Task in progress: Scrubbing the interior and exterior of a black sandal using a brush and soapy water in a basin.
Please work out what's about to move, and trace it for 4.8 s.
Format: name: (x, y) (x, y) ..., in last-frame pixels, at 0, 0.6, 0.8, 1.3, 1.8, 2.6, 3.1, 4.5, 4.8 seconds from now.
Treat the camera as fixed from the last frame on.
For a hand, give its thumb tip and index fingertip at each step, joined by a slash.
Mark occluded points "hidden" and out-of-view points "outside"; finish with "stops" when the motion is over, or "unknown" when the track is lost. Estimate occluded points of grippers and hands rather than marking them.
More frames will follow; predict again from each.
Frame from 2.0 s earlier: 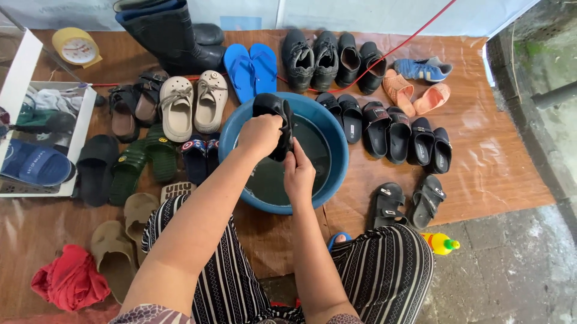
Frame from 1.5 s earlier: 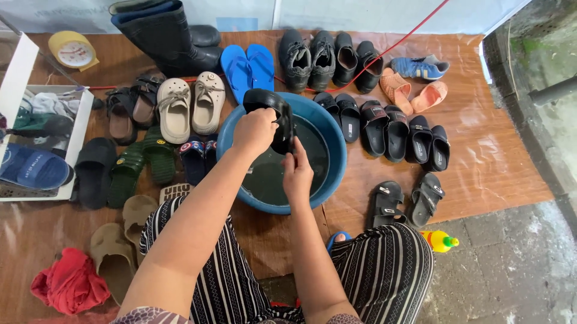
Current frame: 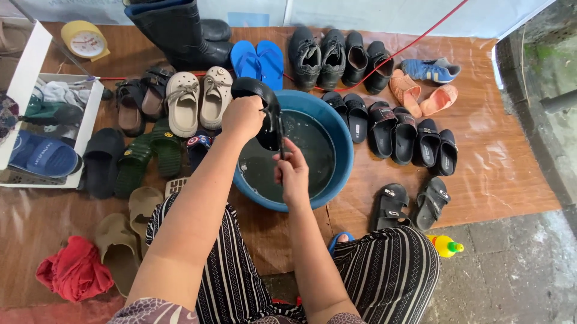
thin black brush: (280, 138) (288, 137) (287, 138) (287, 136) (288, 138) (295, 142) (298, 145) (284, 129) (295, 138)
left hand: (259, 108)/(257, 113) (260, 108)/(260, 113) (259, 108)/(261, 113) (261, 109)/(263, 110) (262, 108)/(263, 108) (266, 111)/(266, 110) (264, 107)/(264, 108) (272, 113)/(269, 113) (268, 112)/(266, 112)
right hand: (282, 161)/(286, 140) (287, 161)/(292, 141) (286, 162)/(291, 142) (286, 162)/(291, 141) (285, 162)/(291, 143) (293, 164)/(298, 146) (295, 165)/(301, 149) (283, 157)/(288, 135) (292, 161)/(298, 144)

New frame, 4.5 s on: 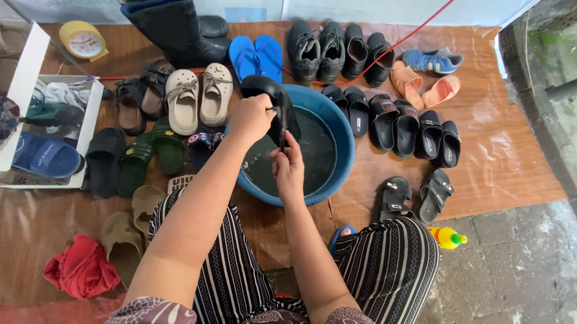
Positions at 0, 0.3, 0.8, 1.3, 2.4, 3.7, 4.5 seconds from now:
black sandal: (275, 104) (275, 105) (274, 105) (274, 105) (262, 107) (262, 94) (272, 110)
thin black brush: (283, 127) (294, 136) (293, 134) (293, 134) (276, 129) (280, 139) (282, 135)
left hand: (270, 112)/(268, 112) (266, 111)/(265, 110) (265, 111)/(264, 110) (267, 112)/(265, 110) (255, 106)/(254, 106) (256, 98)/(253, 97) (268, 111)/(264, 108)
right hand: (282, 155)/(287, 133) (291, 160)/(298, 142) (288, 159)/(296, 140) (287, 160)/(295, 142) (278, 158)/(281, 138) stops

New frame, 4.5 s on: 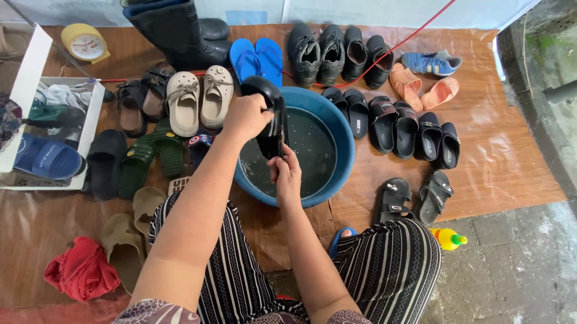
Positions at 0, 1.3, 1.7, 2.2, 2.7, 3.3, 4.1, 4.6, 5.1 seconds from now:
black sandal: (271, 112) (279, 122) (272, 112) (276, 119) (272, 115) (274, 111) (270, 99) (269, 99) (263, 94)
thin black brush: (281, 137) (290, 129) (298, 167) (296, 139) (287, 134) (288, 130) (287, 131) (283, 134) (289, 139)
left hand: (267, 113)/(263, 110) (275, 137)/(275, 136) (269, 128)/(265, 119) (272, 132)/(271, 124) (270, 130)/(266, 122) (272, 127)/(267, 117) (269, 108)/(263, 103) (266, 103)/(259, 99) (261, 99)/(254, 96)
right hand: (282, 161)/(280, 145) (293, 158)/(292, 142) (294, 174)/(291, 170) (294, 159)/(296, 144) (290, 160)/(286, 144) (291, 157)/(284, 145) (284, 157)/(274, 151) (281, 157)/(271, 150) (284, 160)/(276, 153)

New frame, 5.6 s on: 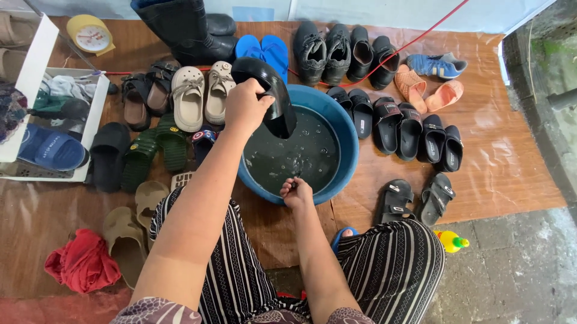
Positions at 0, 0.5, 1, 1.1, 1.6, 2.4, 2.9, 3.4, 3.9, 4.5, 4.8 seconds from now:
black sandal: (270, 94) (272, 99) (276, 99) (278, 100) (275, 97) (274, 105) (281, 106) (282, 106) (278, 99) stops
thin black brush: (297, 175) (285, 126) (281, 129) (284, 134) (293, 140) (296, 130) (295, 123) (296, 122) (293, 139) (296, 140) (290, 135)
left hand: (269, 99)/(263, 95) (273, 108)/(266, 102) (272, 100)/(267, 97) (273, 102)/(268, 99) (274, 99)/(268, 96) (271, 112)/(267, 109) (283, 126)/(279, 119) (284, 123)/(279, 116) (276, 106)/(272, 101) (274, 105)/(269, 100) (274, 101)/(268, 97)
right hand: (297, 177)/(294, 178) (285, 152)/(275, 142) (280, 153)/(265, 149) (282, 155)/(268, 151) (290, 155)/(276, 154) (294, 154)/(287, 143) (296, 151)/(287, 138) (296, 150)/(283, 142) (288, 160)/(275, 163) (294, 159)/(280, 164) (288, 155)/(273, 159)

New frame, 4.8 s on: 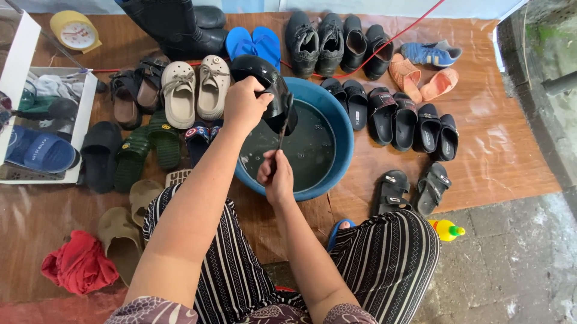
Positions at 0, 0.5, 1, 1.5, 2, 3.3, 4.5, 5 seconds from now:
thin black brush: (284, 129) (287, 129) (290, 128) (286, 133) (289, 167) (289, 139) (292, 108) (296, 151)
left hand: (266, 94)/(260, 90) (267, 95)/(261, 91) (264, 94)/(259, 90) (262, 90)/(256, 87) (261, 90)/(254, 89) (257, 90)/(252, 88) (276, 113)/(273, 105) (276, 114)/(273, 108)
right hand: (283, 149)/(267, 154) (286, 150)/(271, 157) (288, 151)/(273, 157) (285, 152)/(270, 158) (291, 170)/(286, 172) (288, 159)/(279, 158) (291, 148)/(277, 141) (299, 156)/(289, 156)

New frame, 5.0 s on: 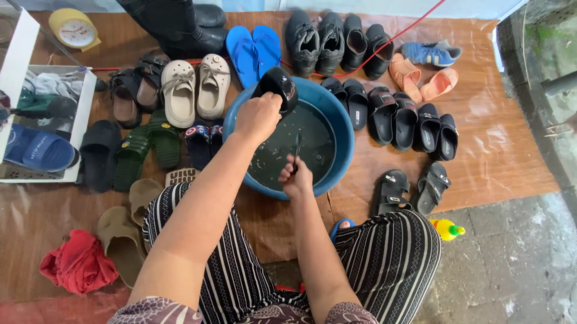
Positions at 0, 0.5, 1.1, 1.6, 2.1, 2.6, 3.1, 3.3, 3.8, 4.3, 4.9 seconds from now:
thin black brush: (297, 151) (297, 132) (285, 115) (286, 118) (289, 127) (290, 137) (290, 137) (283, 123) (280, 125) (291, 128) (281, 124)
left hand: (277, 114)/(274, 108) (274, 113)/(270, 108) (275, 116)/(272, 108) (279, 108)/(271, 105) (269, 97)/(263, 93) (267, 96)/(261, 92) (268, 98)/(262, 93) (270, 99)/(265, 95) (269, 98)/(263, 94) stops
right hand: (300, 156)/(290, 156) (292, 150)/(286, 144) (285, 147)/(273, 140) (283, 150)/(270, 146) (282, 155)/(267, 155) (284, 160)/(270, 160) (285, 159)/(272, 160) (278, 153)/(263, 155) (276, 153)/(261, 155) (283, 154)/(268, 156) (274, 154)/(263, 155)

